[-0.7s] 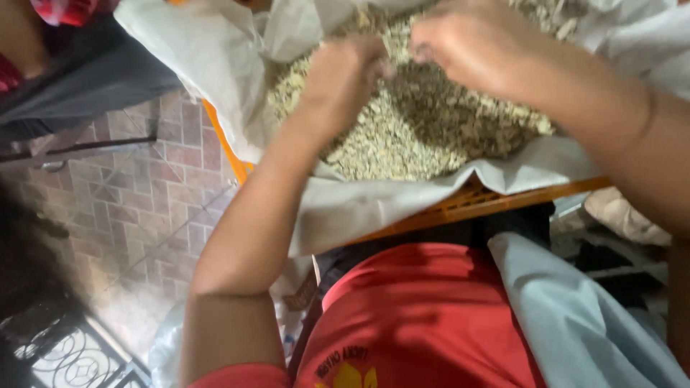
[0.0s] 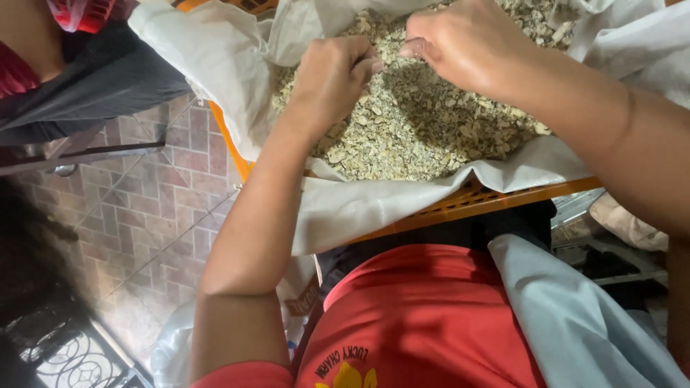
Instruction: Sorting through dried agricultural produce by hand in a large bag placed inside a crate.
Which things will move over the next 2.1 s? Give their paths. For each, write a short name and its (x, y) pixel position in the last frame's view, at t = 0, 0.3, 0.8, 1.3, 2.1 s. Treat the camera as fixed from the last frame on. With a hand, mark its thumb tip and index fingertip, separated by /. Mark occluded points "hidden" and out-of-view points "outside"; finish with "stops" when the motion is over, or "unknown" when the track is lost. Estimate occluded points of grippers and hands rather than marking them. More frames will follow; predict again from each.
handful of dried produce flakes: (389, 56) (385, 55) (404, 83) (400, 77) (375, 61)
left hand: (383, 63)/(358, 74) (370, 67)/(373, 76) (395, 114)/(402, 99) (387, 95)/(390, 104) (350, 68)/(368, 64)
right hand: (405, 49)/(421, 54) (455, 42)/(410, 38) (424, 102)/(415, 90) (437, 86)/(418, 88) (419, 43)/(391, 41)

